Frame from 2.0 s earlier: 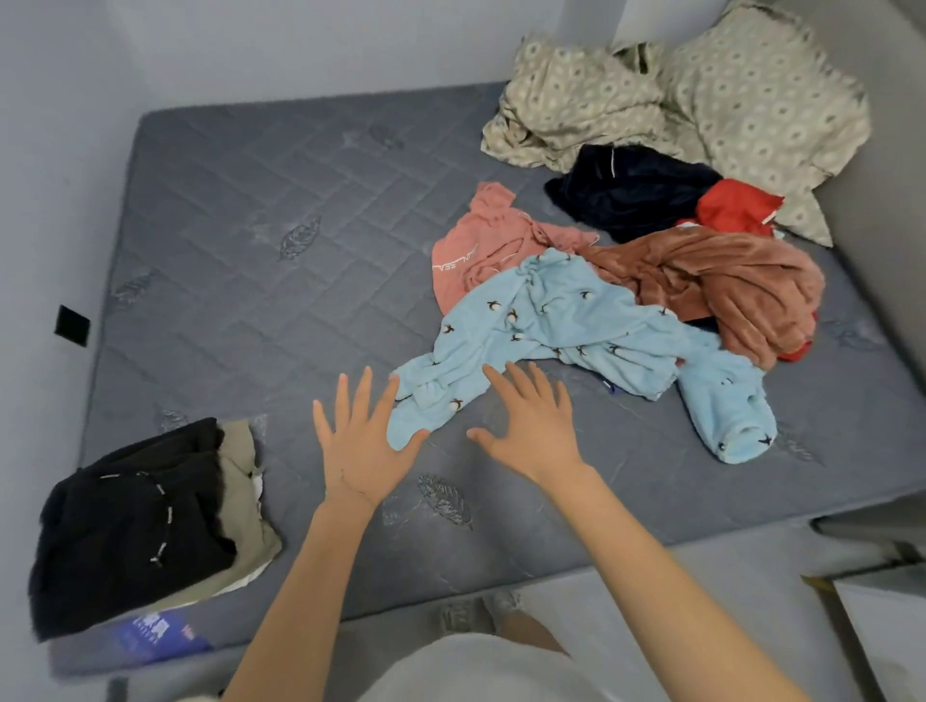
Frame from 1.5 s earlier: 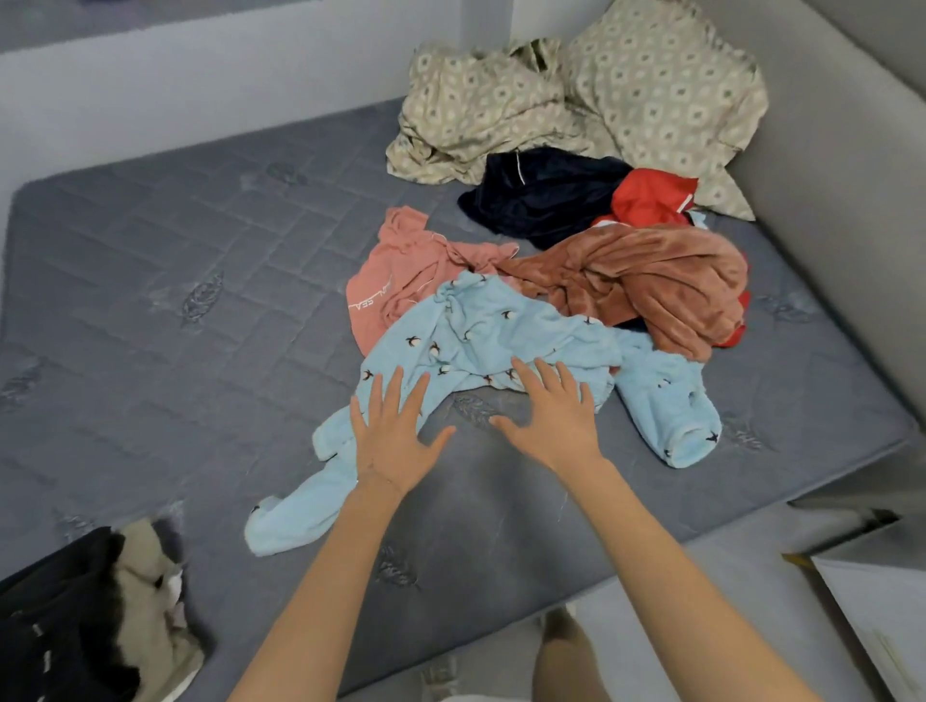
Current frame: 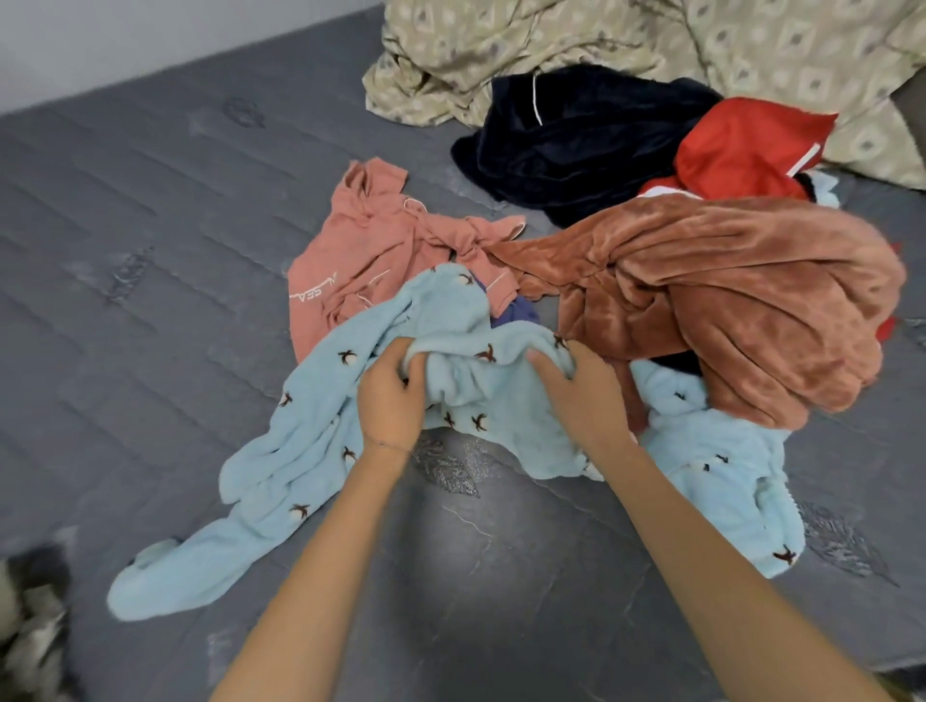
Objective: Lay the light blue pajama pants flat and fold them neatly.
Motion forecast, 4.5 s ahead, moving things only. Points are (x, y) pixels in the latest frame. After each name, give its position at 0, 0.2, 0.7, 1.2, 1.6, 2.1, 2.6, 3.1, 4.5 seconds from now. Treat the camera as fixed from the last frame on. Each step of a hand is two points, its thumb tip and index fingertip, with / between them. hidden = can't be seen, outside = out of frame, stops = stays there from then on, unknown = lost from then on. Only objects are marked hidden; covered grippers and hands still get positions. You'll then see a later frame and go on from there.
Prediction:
light blue pajama pants: (441, 373) (399, 393) (134, 508) outside outside outside outside outside hidden
left hand: (414, 351)/(424, 349) (333, 373)/(346, 374) outside outside unknown
right hand: (533, 350)/(549, 371) (455, 360)/(482, 396) outside outside outside outside outside outside unknown

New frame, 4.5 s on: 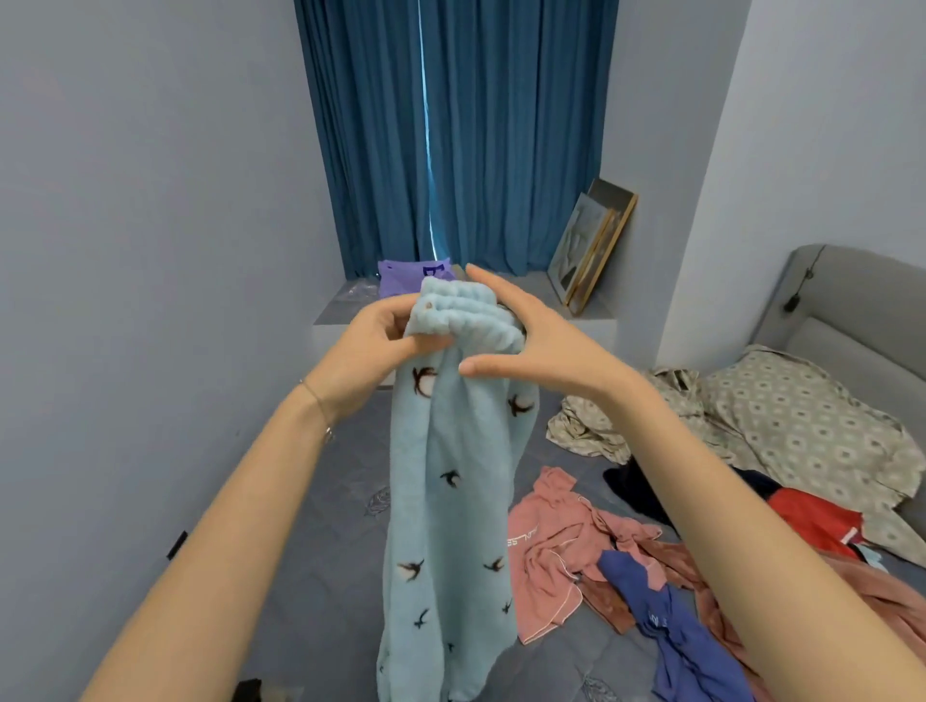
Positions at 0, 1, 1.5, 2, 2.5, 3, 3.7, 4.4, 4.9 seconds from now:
light blue pajama pants: (453, 492) (497, 486) (501, 587) (584, 694) (581, 694) (558, 694) outside (511, 684) (574, 697)
left hand: (456, 328)/(469, 313) (388, 490)/(393, 483) (418, 528)/(403, 558) (563, 635)/(545, 657) (595, 636)/(582, 642) (571, 662)/(556, 628) outside/(361, 695) (441, 676)/(444, 675) (559, 676)/(559, 679)
right hand: (454, 366)/(458, 270) (574, 302)/(584, 325) (622, 482)/(630, 502) (715, 671)/(728, 687) (731, 676)/(752, 698) (623, 658)/(638, 626) outside/(455, 666) (443, 673)/(446, 673) outside

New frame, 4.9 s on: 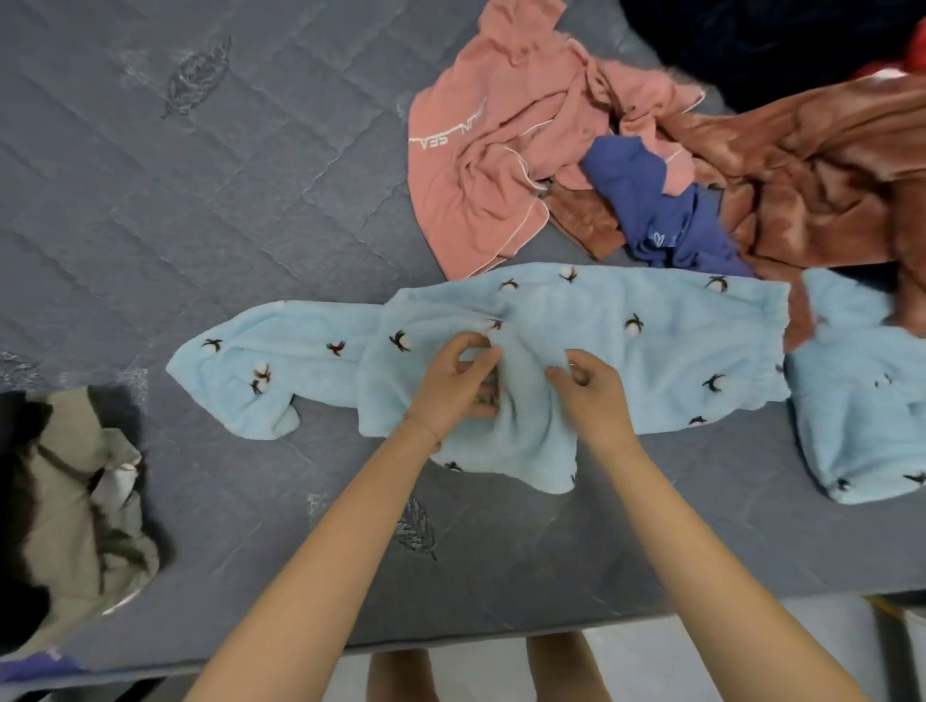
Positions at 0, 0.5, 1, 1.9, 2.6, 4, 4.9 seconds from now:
light blue pajama pants: (521, 369) (525, 353) (477, 350) (420, 348) (429, 334) (510, 338) (447, 338)
left hand: (499, 347)/(498, 351) (452, 330)/(454, 317) (304, 350)/(295, 324) (118, 302)/(108, 307) (308, 334)/(296, 295) (675, 355)/(652, 323) (286, 308)/(304, 300)
right hand: (553, 374)/(553, 386) (713, 317)/(714, 309) (480, 313)/(506, 283) (403, 308)/(404, 307) (373, 293)/(401, 251) (669, 316)/(670, 342) (405, 290)/(419, 262)

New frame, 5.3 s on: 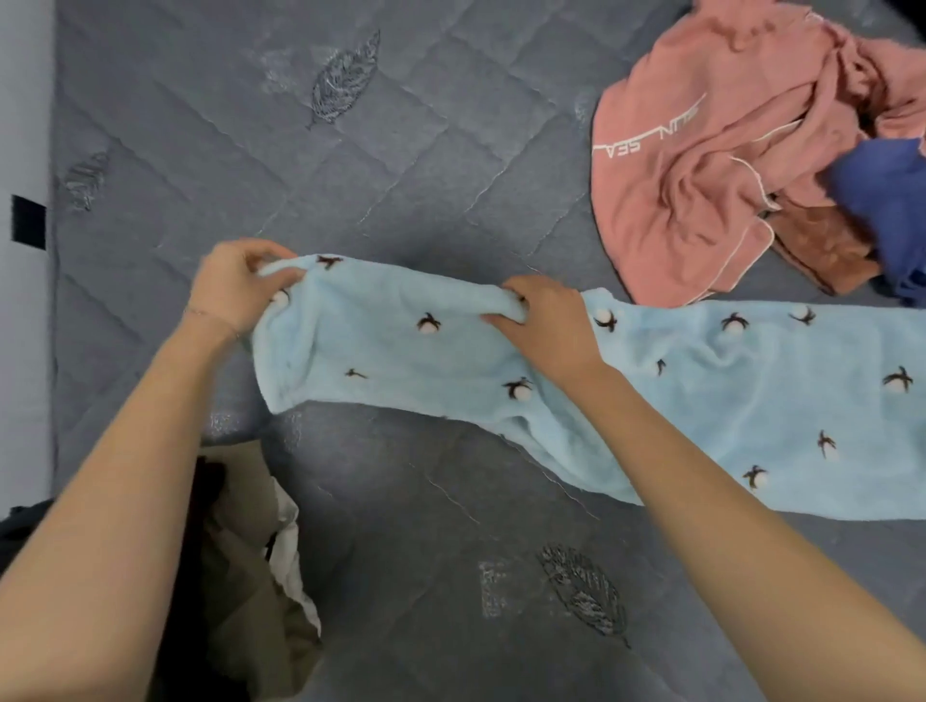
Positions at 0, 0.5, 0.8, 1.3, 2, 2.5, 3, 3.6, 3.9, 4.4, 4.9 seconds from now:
light blue pajama pants: (622, 398) (611, 386) (612, 387) (621, 395) (700, 399) (754, 408) (772, 415) (595, 400) (581, 403) (555, 405) (454, 376)
left hand: (298, 271)/(295, 264) (329, 303)/(273, 303) (308, 297)/(288, 309) (313, 334)/(259, 317) (819, 401)/(791, 338) outside outside/(881, 358) (669, 405)/(656, 390) (682, 405)/(664, 396) (532, 402)/(504, 360) (279, 328)/(282, 333)
right hand: (489, 310)/(501, 295) (534, 347)/(577, 290) (474, 437)/(496, 357) (496, 461)/(492, 414) (920, 395)/outside outside outside/(907, 416) (699, 415)/(705, 407) (698, 402)/(704, 416) (637, 377)/(637, 344) (487, 391)/(508, 327)

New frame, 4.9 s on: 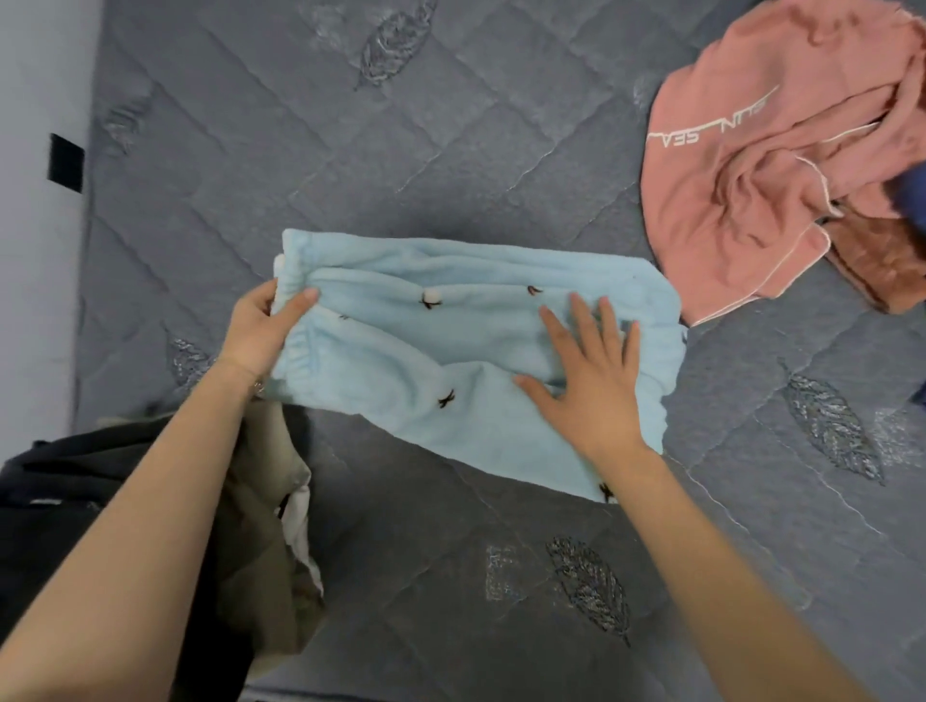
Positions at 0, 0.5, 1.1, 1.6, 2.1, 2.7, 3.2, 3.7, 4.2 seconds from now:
light blue pajama pants: (485, 355) (473, 357) (555, 386) (722, 489) (695, 481) (702, 477) (727, 506) (662, 500) (583, 467)
left hand: (313, 288)/(316, 294) (318, 307)/(310, 318) (387, 334)/(393, 330) (563, 447)/(530, 420) (846, 598)/(858, 544) (858, 638)/(866, 650) outside/(890, 552) (662, 527)/(623, 467) (595, 507)/(506, 434)
right hand: (517, 373)/(545, 310) (595, 347)/(668, 322) (718, 377)/(741, 347) (900, 480)/(925, 450) (900, 416)/(889, 436) outside (911, 478)/(877, 444) (747, 472)/(736, 420) (572, 469)/(588, 399)

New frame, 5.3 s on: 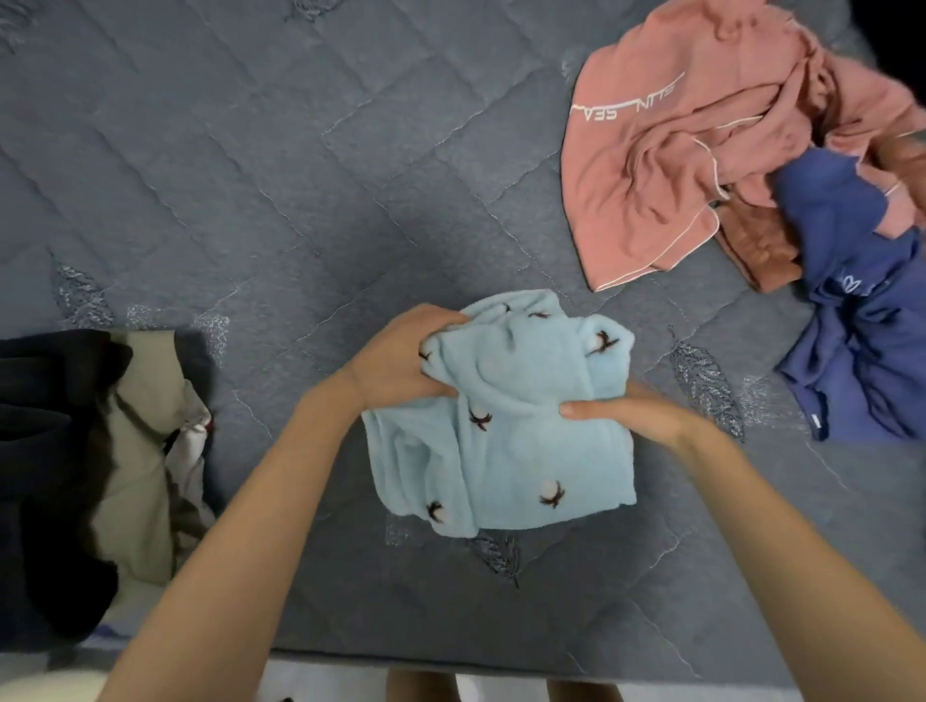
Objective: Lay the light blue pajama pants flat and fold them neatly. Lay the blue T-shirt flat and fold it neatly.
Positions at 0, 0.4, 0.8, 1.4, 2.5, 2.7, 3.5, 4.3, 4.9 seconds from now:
light blue pajama pants: (503, 417) (537, 400) (532, 405) (534, 417) (416, 426) (88, 492) outside outside outside
left hand: (462, 393)/(469, 323) (490, 349)/(431, 303) (465, 490)/(444, 482) (403, 467)/(408, 454) (303, 384)/(355, 372) (14, 391)/(129, 368) outside outside (13, 591)/outside
right hand: (561, 417)/(553, 382) (587, 396)/(604, 376) (577, 442)/(616, 415) (578, 459)/(592, 421) (531, 346)/(512, 323) (355, 321)/(370, 287) outside outside (219, 583)/(307, 441)

